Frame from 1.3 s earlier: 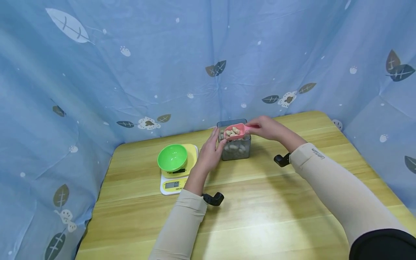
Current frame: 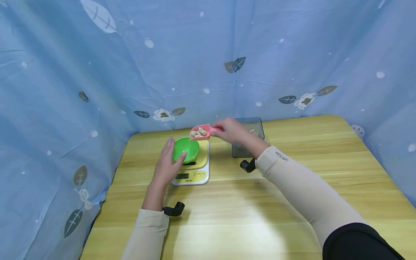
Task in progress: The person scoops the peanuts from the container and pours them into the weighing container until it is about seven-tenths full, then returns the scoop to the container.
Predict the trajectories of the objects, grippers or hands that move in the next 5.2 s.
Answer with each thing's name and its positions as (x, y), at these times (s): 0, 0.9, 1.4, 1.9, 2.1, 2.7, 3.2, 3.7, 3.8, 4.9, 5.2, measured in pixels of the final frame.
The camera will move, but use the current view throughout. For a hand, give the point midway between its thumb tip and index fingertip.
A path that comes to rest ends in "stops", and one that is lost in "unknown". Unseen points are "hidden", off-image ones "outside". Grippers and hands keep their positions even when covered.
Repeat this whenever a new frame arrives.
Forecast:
pink plastic scoop: (202, 131) (191, 148) (192, 147) (196, 142) (199, 139) (218, 127) (246, 117) (252, 125) (251, 127) (246, 129) (247, 132)
right hand: (208, 133) (196, 148) (196, 147) (203, 140) (206, 139) (224, 128) (253, 120) (259, 125) (258, 126) (249, 129) (250, 131)

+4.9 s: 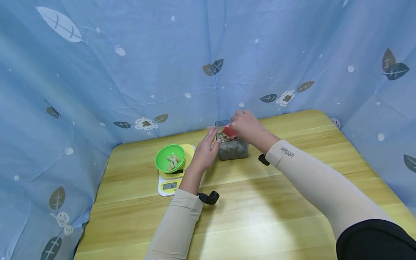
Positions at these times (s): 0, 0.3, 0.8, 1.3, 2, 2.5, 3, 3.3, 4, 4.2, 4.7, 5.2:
pink plastic scoop: (230, 131) (231, 134) (230, 134) (231, 134) (230, 133) (231, 130) (234, 127) (236, 126) (215, 124) (200, 131) (182, 144) (178, 153)
right hand: (233, 130) (234, 133) (233, 133) (234, 132) (234, 134) (234, 130) (241, 126) (243, 125) (222, 124) (208, 129) (187, 144) (183, 152)

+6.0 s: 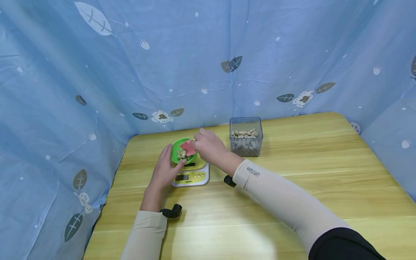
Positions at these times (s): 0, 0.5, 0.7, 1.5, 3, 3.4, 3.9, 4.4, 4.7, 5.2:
pink plastic scoop: (188, 147) (196, 141) (207, 131) (252, 118) (251, 133) (248, 133) (246, 133) (246, 128) (249, 126) (251, 125)
left hand: (176, 152) (177, 150) (183, 145) (221, 130) (233, 130) stops
right hand: (194, 145) (200, 137) (212, 131) (260, 120) (255, 132) (253, 133) (248, 135) (251, 127) (255, 125) (259, 124)

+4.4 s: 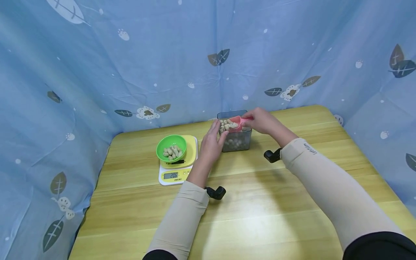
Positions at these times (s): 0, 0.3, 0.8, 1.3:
left hand: (222, 125) (222, 125) (221, 125) (212, 123)
right hand: (240, 122) (244, 120) (248, 120) (248, 115)

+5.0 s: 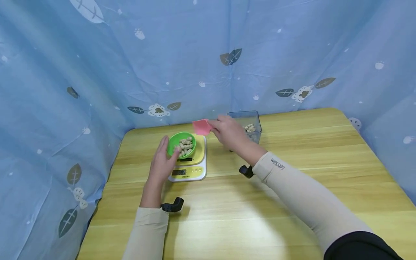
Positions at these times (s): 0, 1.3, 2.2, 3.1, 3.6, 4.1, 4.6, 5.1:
pink plastic scoop: (203, 127) (250, 121) (244, 127) (248, 123) (252, 122) (248, 116) (219, 120) (196, 129)
left hand: (171, 142) (231, 124) (230, 124) (230, 123) (230, 123) (219, 122) (192, 130) (171, 143)
right hand: (206, 126) (254, 120) (249, 128) (254, 121) (258, 120) (255, 114) (226, 118) (201, 128)

